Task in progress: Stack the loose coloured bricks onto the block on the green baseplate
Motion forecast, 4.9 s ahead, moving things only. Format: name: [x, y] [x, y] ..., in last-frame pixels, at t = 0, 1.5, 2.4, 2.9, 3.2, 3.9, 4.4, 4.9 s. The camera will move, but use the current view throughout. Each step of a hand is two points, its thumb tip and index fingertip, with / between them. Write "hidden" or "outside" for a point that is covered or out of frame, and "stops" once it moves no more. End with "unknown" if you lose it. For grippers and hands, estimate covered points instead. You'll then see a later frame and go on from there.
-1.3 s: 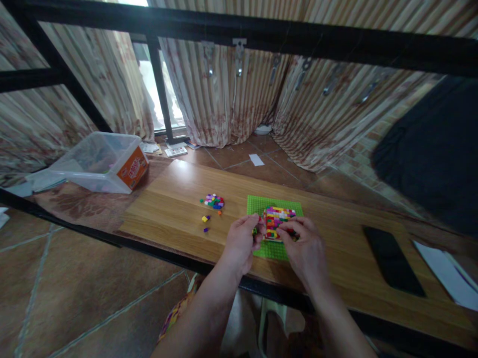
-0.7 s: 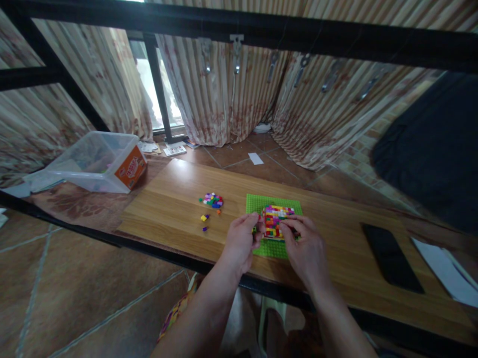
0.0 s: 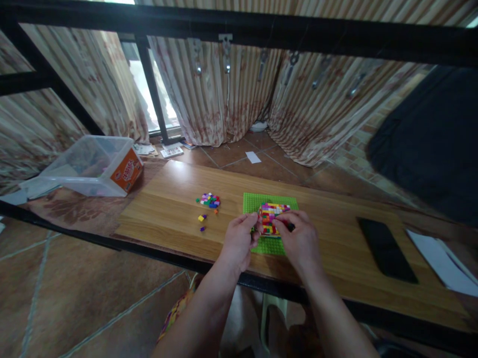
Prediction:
handful of coloured bricks: [252, 233] [263, 234] [237, 222] [240, 219] [245, 221] [242, 222] [249, 230] [259, 236]
left hand: [261, 215]/[261, 222] [275, 220]/[271, 230] [234, 205]/[243, 205] [229, 199]/[245, 199] [235, 200]/[252, 200] [234, 202]/[249, 203] [254, 218]/[256, 218] [271, 221]/[269, 227]
right hand: [276, 218]/[275, 222] [274, 223]/[268, 221] [272, 220]/[272, 222] [272, 221]/[270, 224] [264, 229]/[260, 224] [274, 224]/[265, 220] [277, 223]/[268, 217] [275, 222]/[268, 222]

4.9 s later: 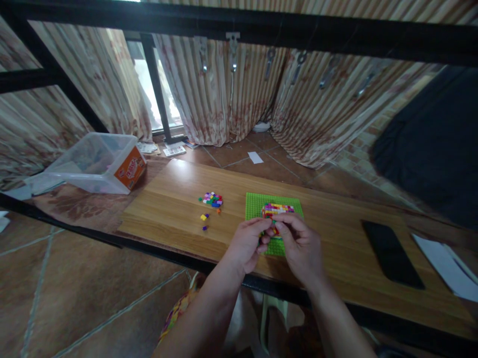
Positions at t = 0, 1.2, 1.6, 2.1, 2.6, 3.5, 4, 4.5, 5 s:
handful of coloured bricks: [262, 237] hidden hidden hidden hidden [253, 230] [257, 233] stops
left hand: [274, 222]/[272, 228] [273, 222]/[272, 228] [272, 223]/[274, 228] [270, 224]/[274, 228] [270, 225]/[275, 228] [253, 210]/[262, 209] [262, 213]/[265, 216] [272, 216]/[268, 221] [274, 216]/[267, 223]
right hand: [278, 223]/[271, 222] [275, 224]/[271, 224] [274, 225]/[269, 224] [275, 223]/[271, 221] [274, 217]/[278, 211] [266, 226]/[257, 214] [267, 223]/[263, 216] [269, 223]/[268, 212] [273, 220]/[270, 216]

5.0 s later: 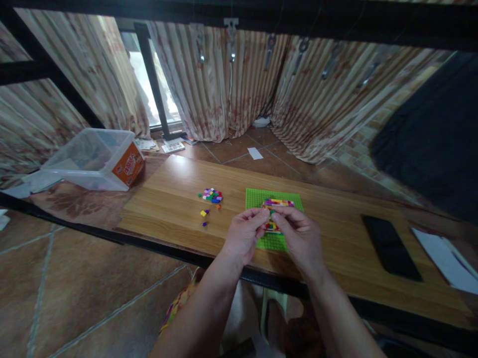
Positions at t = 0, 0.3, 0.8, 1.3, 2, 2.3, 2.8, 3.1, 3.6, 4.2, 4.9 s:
small green brick: [272, 211] [274, 214] [259, 222] hidden hidden hidden hidden hidden hidden hidden hidden
small pink brick: hidden hidden hidden [275, 214] [265, 216] [265, 217] hidden hidden hidden hidden hidden
left hand: [274, 211]/[268, 218] [275, 211]/[269, 220] [256, 209]/[257, 212] [251, 210]/[252, 213] [252, 211]/[253, 213] [250, 210]/[251, 213] [250, 209]/[252, 212] [252, 210]/[254, 215] [256, 210]/[253, 217] [271, 216]/[264, 220] [263, 217]/[256, 218]
right hand: [273, 215]/[270, 210] [276, 216]/[274, 212] [264, 225]/[258, 219] [280, 218]/[276, 216] [269, 217]/[264, 218] [269, 219]/[265, 217] [271, 219]/[266, 218] [273, 223]/[267, 218] [274, 231]/[267, 217] [277, 224]/[273, 221] [282, 220]/[276, 220]

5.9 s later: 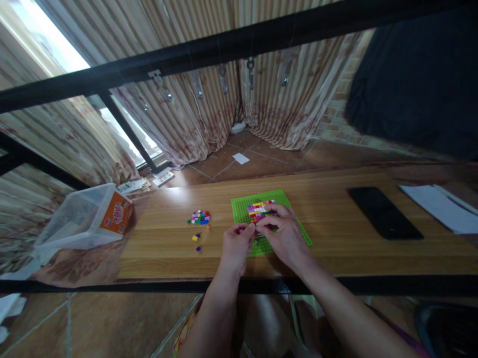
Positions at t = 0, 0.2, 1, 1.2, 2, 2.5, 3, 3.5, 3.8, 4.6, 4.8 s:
handful of coloured bricks: hidden hidden [242, 241] [246, 245] [246, 252] [240, 240] [243, 244] stops
small pink brick: hidden hidden hidden hidden [253, 227] [270, 219] [263, 225] [261, 224] [262, 224] hidden hidden
left hand: [258, 223]/[251, 232] [256, 223]/[250, 232] [232, 220]/[248, 219] [234, 217]/[252, 221] [257, 230]/[255, 230] [247, 225]/[249, 226] [252, 231]/[251, 228] stops
right hand: [259, 225]/[256, 229] [259, 224]/[257, 227] [256, 231]/[247, 225] [253, 232]/[244, 227] [255, 228]/[249, 227] [270, 220]/[266, 218] [267, 228]/[257, 229] [264, 228]/[256, 224] [265, 225]/[257, 222] [265, 225]/[260, 233] [265, 225]/[260, 235]

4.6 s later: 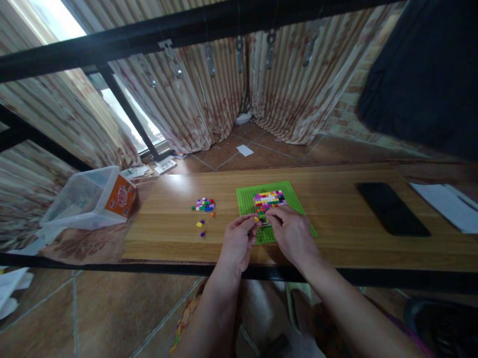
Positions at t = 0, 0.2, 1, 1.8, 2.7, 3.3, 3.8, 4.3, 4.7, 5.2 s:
handful of coloured bricks: [250, 233] [250, 231] hidden hidden hidden [249, 231] [248, 227] [252, 228] [240, 230] [241, 229]
small yellow brick: [256, 220] [256, 219] [262, 219] [273, 212] hidden hidden hidden hidden hidden hidden
left hand: [261, 219]/[258, 218] [260, 219]/[258, 218] [264, 211]/[264, 211] [260, 214]/[258, 216] [256, 214]/[256, 216] [252, 212]/[254, 213] [238, 205]/[254, 203] [241, 204]/[259, 202] [237, 211]/[246, 210] [240, 212]/[246, 211]
right hand: [270, 214]/[264, 222] [270, 214]/[264, 223] [265, 220]/[259, 219] [278, 214]/[265, 213] [281, 207]/[276, 201] [269, 206]/[273, 194] [280, 204]/[274, 195] [266, 221]/[259, 219] [285, 211]/[278, 210] [278, 213]/[272, 214]

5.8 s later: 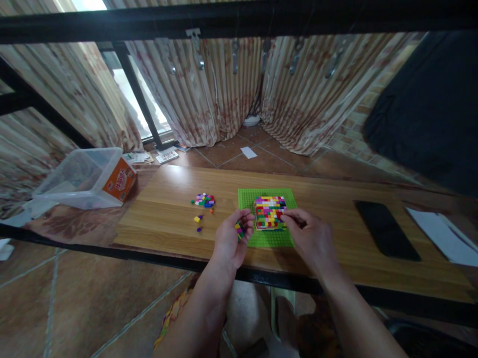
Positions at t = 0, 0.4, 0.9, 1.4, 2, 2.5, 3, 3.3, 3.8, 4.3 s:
handful of coloured bricks: [241, 229] [241, 229] [248, 230] [253, 230] [256, 230] [244, 227] stops
small purple brick: hidden hidden hidden hidden [274, 221] [288, 214] [291, 214] [285, 215] [279, 217] [279, 217]
left hand: [242, 212]/[248, 212] [243, 211]/[249, 212] [242, 206]/[260, 208] [239, 201]/[265, 202] [239, 202]/[267, 201] [234, 201]/[252, 203] stops
right hand: [283, 214]/[281, 216] [277, 213]/[282, 215] [278, 213]/[281, 214] [266, 234]/[261, 229] [277, 224]/[272, 221] [288, 216]/[288, 216] [291, 214]/[290, 215] [286, 218]/[281, 216] [284, 220]/[276, 218] [281, 221]/[277, 220]

